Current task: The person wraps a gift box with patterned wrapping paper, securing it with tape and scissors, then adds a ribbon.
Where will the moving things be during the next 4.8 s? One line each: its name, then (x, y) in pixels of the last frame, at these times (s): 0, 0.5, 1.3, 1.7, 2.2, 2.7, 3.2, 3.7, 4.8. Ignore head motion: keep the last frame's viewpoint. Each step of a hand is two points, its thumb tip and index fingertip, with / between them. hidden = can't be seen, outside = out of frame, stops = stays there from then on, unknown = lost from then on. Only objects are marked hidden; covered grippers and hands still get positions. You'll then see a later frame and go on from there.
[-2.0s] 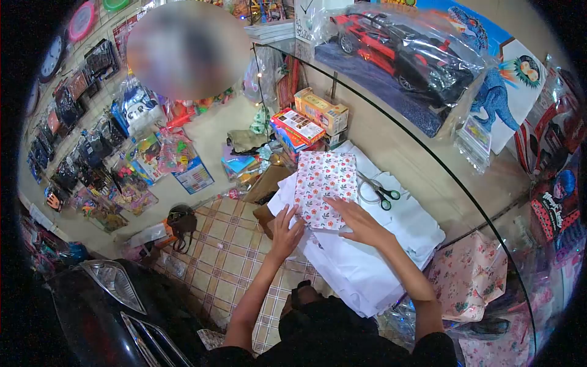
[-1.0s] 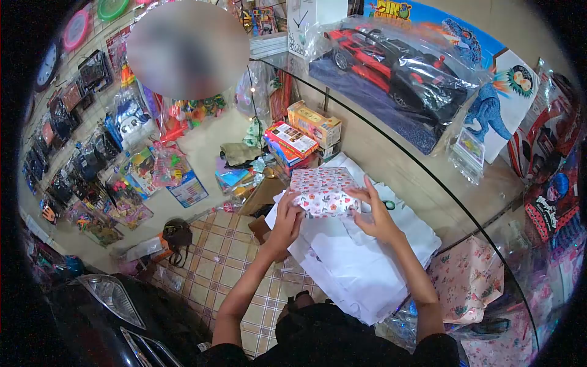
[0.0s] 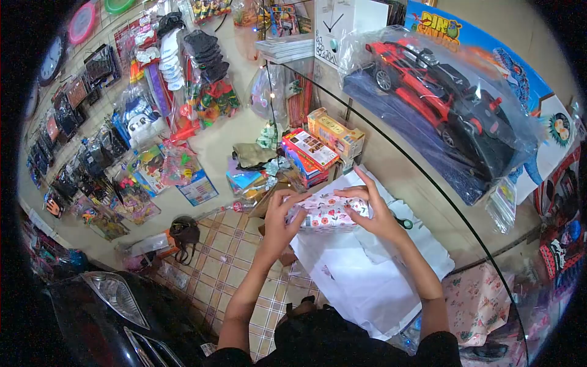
box wrapped in floral paper: (328, 212) (329, 207) (327, 206) (323, 200) (328, 196) (321, 206) (319, 205) (316, 206) (313, 209)
left hand: (305, 212)/(305, 193) (306, 210)/(313, 200) (314, 218)/(314, 198) (316, 217)/(318, 203) (324, 213)/(323, 203) (329, 233)/(326, 215) (326, 231)/(325, 209) (322, 234)/(321, 212) (314, 236)/(318, 214)
right hand: (347, 211)/(356, 168) (352, 210)/(361, 166) (347, 202)/(356, 163) (338, 214)/(345, 169) (345, 200)/(347, 197) (342, 195)/(337, 194) (336, 192)/(334, 192) (335, 196)/(335, 198) (336, 204)/(329, 203)

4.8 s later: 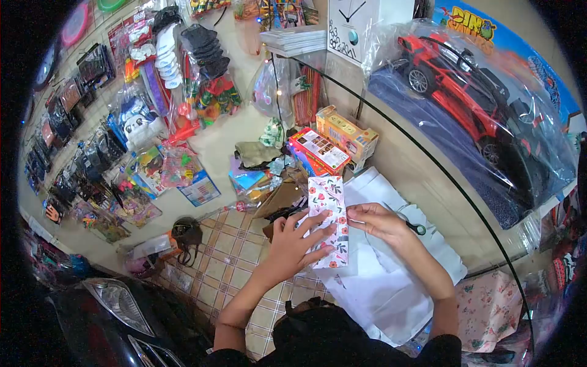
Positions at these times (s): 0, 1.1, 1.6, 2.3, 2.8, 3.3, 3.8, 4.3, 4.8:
box wrapped in floral paper: (327, 221) (339, 209) (346, 204) (343, 204) (332, 205) (339, 198) (338, 202) (317, 207) (343, 219)
left hand: (329, 251)/(334, 227) (341, 261)/(312, 200) (329, 262)/(326, 200) (341, 236)/(330, 191) (318, 226)/(305, 189) (300, 216)/(255, 177) (343, 234)/(321, 196) (306, 230)/(274, 196) (330, 261)/(299, 204)
right hand: (351, 214)/(344, 213) (354, 221)/(368, 191) (340, 231)/(344, 193) (361, 215)/(370, 184) (348, 221)/(358, 188) (348, 214)/(367, 182) (378, 212)/(398, 183) (338, 225)/(338, 181) (323, 243)/(315, 207)

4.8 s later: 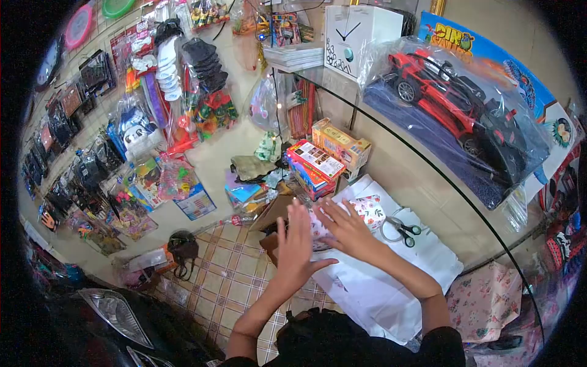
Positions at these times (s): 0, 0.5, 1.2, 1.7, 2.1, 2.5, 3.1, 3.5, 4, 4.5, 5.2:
box wrapped in floral paper: (343, 220) (339, 224) (332, 227) (351, 212) (359, 209) (359, 206) (349, 205) (341, 204) (324, 215) (324, 220) (327, 203)
left hand: (333, 261)/(303, 207) (327, 254)/(316, 205) (314, 254)/(297, 218) (333, 267)/(323, 236) (329, 237)/(342, 229) (330, 233)/(337, 229) (325, 230)/(329, 224) (345, 240)/(311, 205) (302, 224)/(302, 196) (306, 208)/(309, 206) (306, 208)/(289, 182)
right hand: (325, 245)/(316, 210) (349, 247)/(359, 201) (343, 237)/(363, 196) (345, 244)/(333, 216) (346, 248)/(350, 233) (346, 244)/(348, 232) (341, 237)/(344, 228) (360, 221)/(356, 202) (337, 236)/(336, 201) (326, 240)/(326, 199) (336, 222)/(351, 186)

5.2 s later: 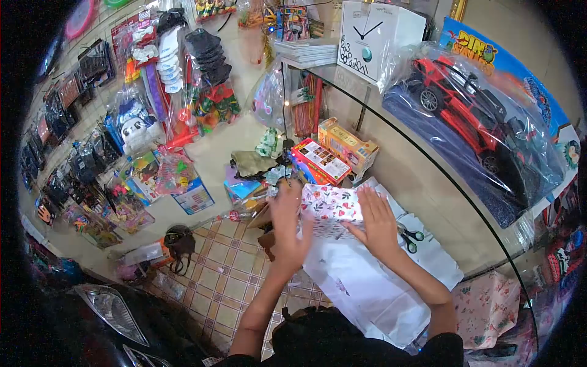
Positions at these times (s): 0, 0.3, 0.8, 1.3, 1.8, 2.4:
box wrapped in floral paper: (336, 209) (340, 211) (336, 219) (340, 233) stops
left hand: (315, 215)/(297, 186) (351, 231)/(335, 190) (341, 238)/(336, 199) (335, 274)/(338, 255) (339, 239)/(335, 215) (330, 220)/(326, 197)
right hand: (343, 228)/(360, 192) (349, 235)/(362, 194) (356, 239)/(351, 197) (354, 279)/(356, 255) (333, 246)/(338, 220) (338, 216)/(347, 193)

